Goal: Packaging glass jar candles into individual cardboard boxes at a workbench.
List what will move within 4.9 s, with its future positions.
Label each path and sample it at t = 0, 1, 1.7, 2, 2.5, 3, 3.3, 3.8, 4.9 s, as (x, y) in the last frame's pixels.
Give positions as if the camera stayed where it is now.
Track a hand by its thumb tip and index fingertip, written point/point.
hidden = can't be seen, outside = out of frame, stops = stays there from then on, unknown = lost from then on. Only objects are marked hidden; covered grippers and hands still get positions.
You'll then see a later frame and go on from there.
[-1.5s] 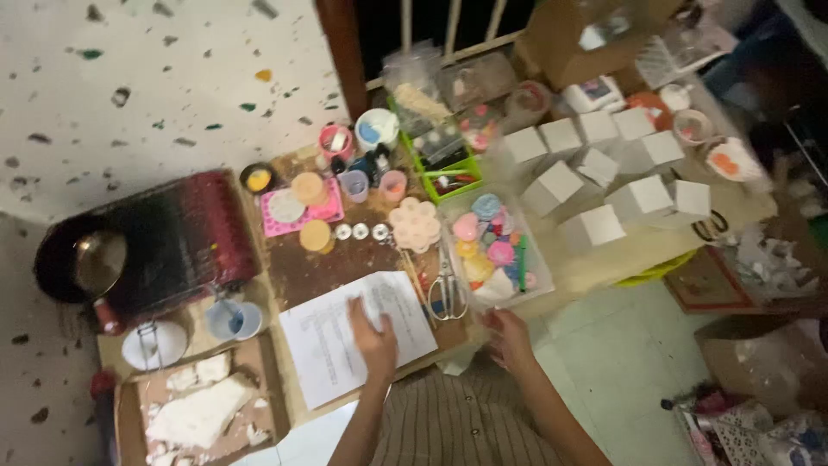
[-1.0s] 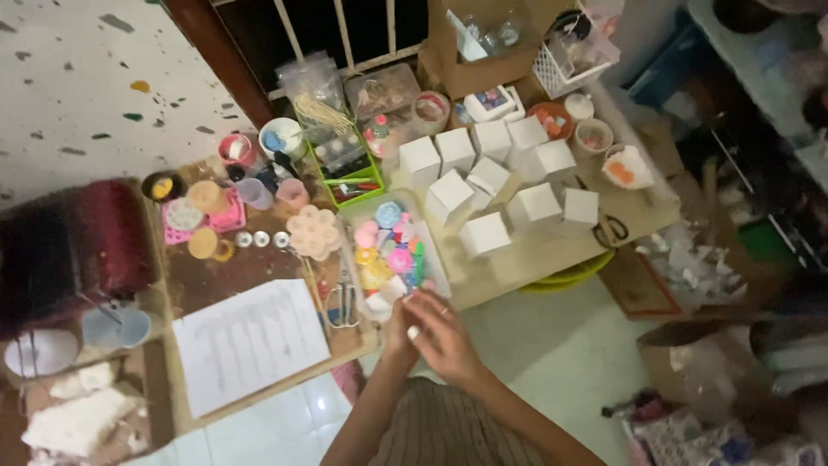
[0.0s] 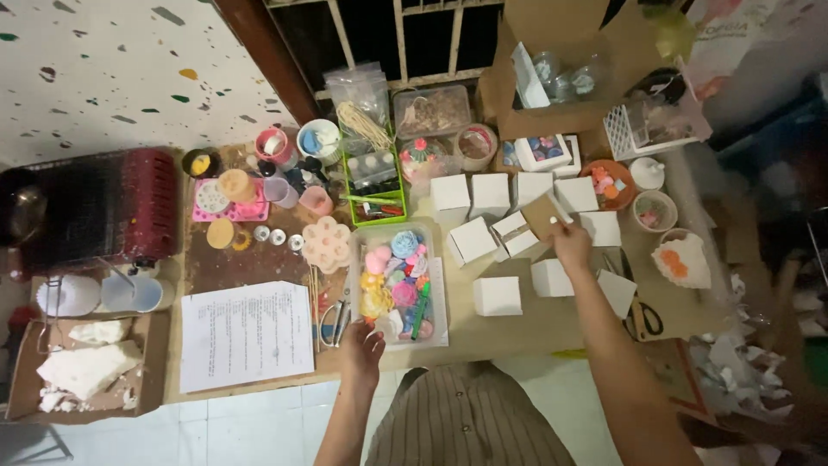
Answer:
small white cardboard box: (517, 233) (525, 244) (529, 237) (527, 248) hidden hidden hidden (523, 232) (523, 232)
clear glass jar: hidden hidden hidden (528, 241) (535, 228) (506, 242) (517, 251) (549, 251) (596, 278)
round wooden lid: hidden hidden hidden (538, 223) (550, 207) (519, 227) (546, 248) (585, 249) (631, 288)
clear bubble wrap sleeve: hidden hidden hidden (531, 237) (535, 227) (502, 245) (506, 251) (440, 280) (431, 177)
black and white paper insert: hidden hidden hidden hidden hidden hidden (506, 255) (537, 251) (582, 275)
left hand: (360, 323)/(365, 325) (455, 303)/(455, 300) (523, 270)/(498, 222) (525, 273)/(500, 232) (496, 228)/(503, 228) (473, 221)/(498, 216) (483, 230)/(503, 226) (422, 267)/(413, 261) (426, 187)/(402, 174)
right hand: (553, 224)/(555, 234) (529, 257)/(531, 250) (529, 250)/(527, 245) (554, 243)/(552, 231) (569, 208)/(568, 203) (537, 261)/(550, 242) (525, 275)/(555, 225) (571, 269)/(575, 224) (607, 289)/(612, 270)

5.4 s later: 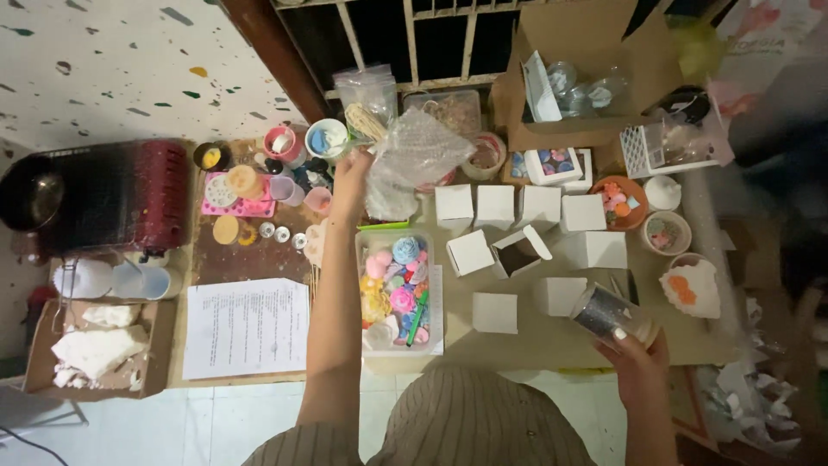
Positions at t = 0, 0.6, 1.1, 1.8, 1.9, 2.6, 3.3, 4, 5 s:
clear glass jar: (611, 317) (601, 331) (557, 313) (521, 310) (510, 315) (519, 303) (516, 293) (682, 314) (772, 352)
round wooden lid: (646, 335) (636, 344) (596, 320) (602, 309) (607, 326) (540, 342) stops
clear bubble wrap sleeve: (411, 158) (454, 302) (450, 295) (445, 284) stops
black and white paper insert: (599, 312) (588, 326) (542, 311) (509, 311) (504, 315) (509, 306) (600, 302) outside hidden
left hand: (369, 153)/(378, 152) (447, 280)/(443, 266) (496, 295)/(485, 257) (494, 293)/(517, 283) (480, 289)/(513, 282) (485, 288)/(510, 277) (496, 277)/(505, 267) (671, 304)/(688, 312) (737, 348)/(768, 341)
right hand: (623, 331)/(633, 311) (613, 347)/(619, 325) (575, 330)/(591, 298) (636, 328)/(595, 299) (635, 334)/(586, 314) (536, 358)/(551, 337) (596, 342)/(592, 328) outside outside

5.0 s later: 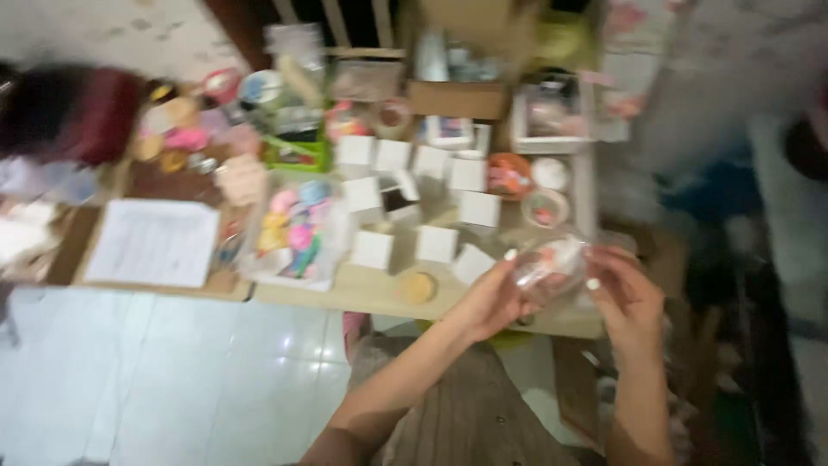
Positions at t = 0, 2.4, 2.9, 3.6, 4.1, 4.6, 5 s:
clear glass jar: (550, 268) (122, 220) stops
left hand: (510, 253)/(546, 256) (136, 212)/(103, 210) (133, 213)/(78, 217) (171, 238)/(137, 232) (181, 253)/(189, 255) (351, 235)/(356, 221) (388, 230)/(389, 215)

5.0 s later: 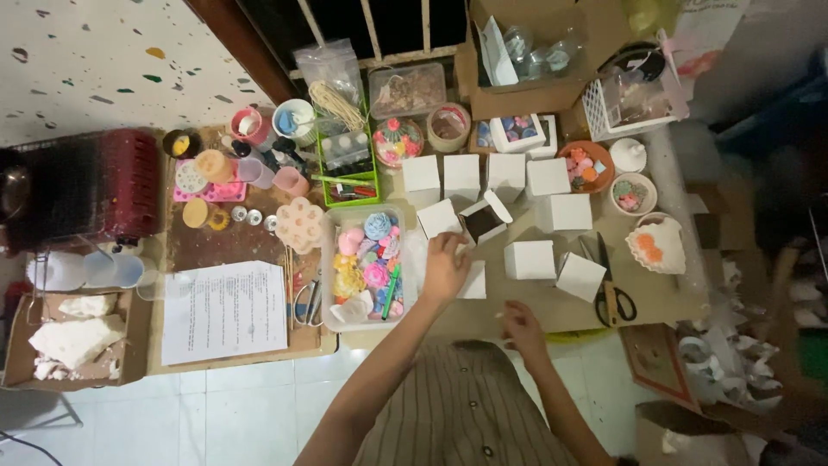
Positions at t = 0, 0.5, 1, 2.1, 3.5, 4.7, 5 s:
small white cardboard box: (483, 220) (483, 220) (483, 220) (502, 262) (504, 303) (505, 329) (507, 341)
round wooden lid: (495, 307) (482, 307) (365, 300) (380, 307) stops
left hand: (466, 257)/(464, 241) (477, 306)/(479, 298) (366, 298)/(354, 290) (491, 314)/(466, 222) (503, 347)/(483, 261) (505, 378)/(500, 286) (509, 384)/(531, 302)
right hand: (498, 315)/(514, 302) (503, 296)/(491, 303) (490, 303)/(486, 303) (571, 216)/(568, 207) (526, 325)/(516, 286) (531, 348)/(526, 322) (534, 356)/(531, 328)

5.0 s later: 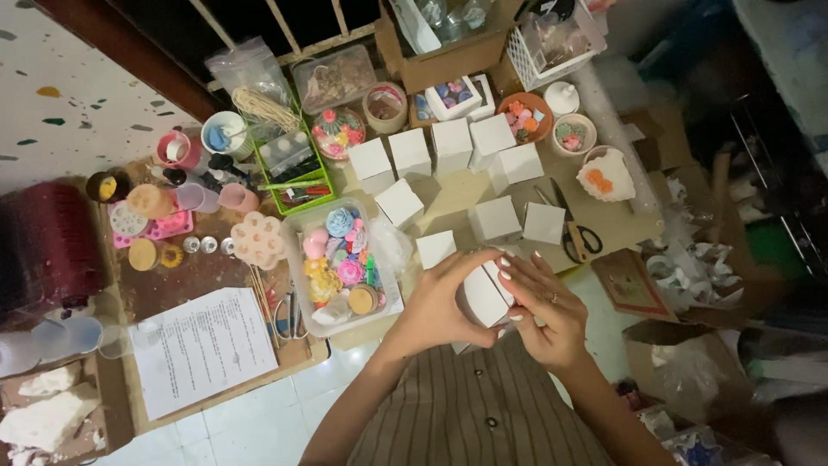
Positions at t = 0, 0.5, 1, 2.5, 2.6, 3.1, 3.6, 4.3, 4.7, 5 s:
small white cardboard box: (486, 294) (527, 288) (657, 229) (632, 224) stops
small white cardboard box: (436, 249) (436, 249) (436, 249) (450, 269) (455, 263) (450, 239) (447, 233) (444, 253) (435, 246) (440, 234)
knife with wooden handle: (569, 223) (569, 223) (569, 223) (563, 225) (565, 223) (580, 269) (504, 277) (512, 286) (545, 299) (529, 260)
left hand: (496, 333)/(499, 249) (515, 328)/(518, 246) (435, 270)/(435, 248) (441, 276)/(426, 250) (452, 276)/(431, 237) (455, 265)/(421, 224) (450, 263)/(418, 217) (432, 280)/(428, 231) (434, 273)/(415, 225) (447, 267)/(412, 231)
right hand: (513, 300)/(504, 274) (520, 308)/(526, 259) (629, 243)/(676, 225) (564, 246)/(572, 237) (558, 245)/(571, 233) (578, 288)/(584, 286) (529, 312)/(519, 278) (545, 311)/(523, 281) (578, 307)/(560, 289) (527, 272)/(532, 260)

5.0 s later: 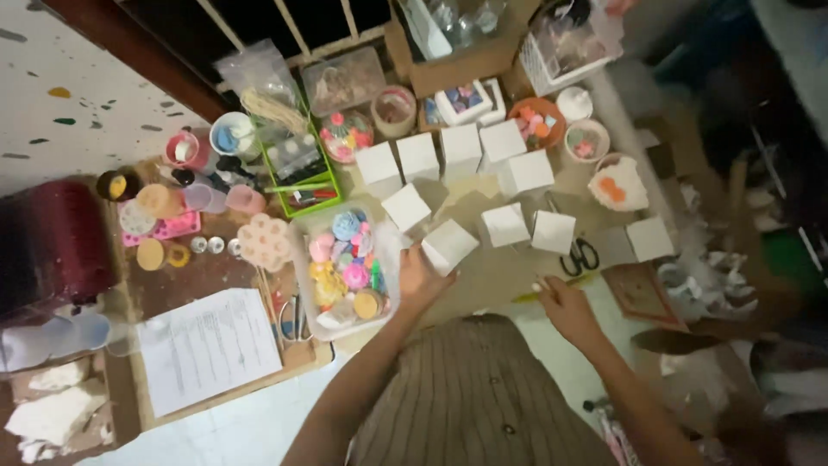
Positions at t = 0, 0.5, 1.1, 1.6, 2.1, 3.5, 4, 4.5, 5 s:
small white cardboard box: (449, 247) (452, 268) (460, 272) (459, 272) (460, 270) (459, 269) (457, 265) (444, 262) (489, 236)
knife with wooden handle: (540, 278) (488, 283) (494, 289) (495, 286) (497, 283) (496, 277) (512, 286) (505, 270) (505, 270)
black-handled scissors: (576, 251) (576, 251) (576, 251) (576, 251) (576, 251) (576, 251) (576, 251) (576, 251) (576, 303)
left hand: (455, 281)/(421, 244) (458, 293)/(429, 247) (462, 295)/(457, 252) (461, 296)/(454, 249) (462, 297)/(454, 249) (463, 295)/(455, 248) (459, 292)/(452, 247) (454, 284)/(436, 242) (474, 275)/(454, 220)
right hand: (537, 290)/(542, 277) (492, 303)/(488, 279) (505, 310)/(497, 285) (508, 304)/(496, 279) (509, 301)/(499, 277) (505, 290)/(491, 268) (518, 301)/(510, 282) (559, 284)/(564, 276) (578, 309)/(574, 312)

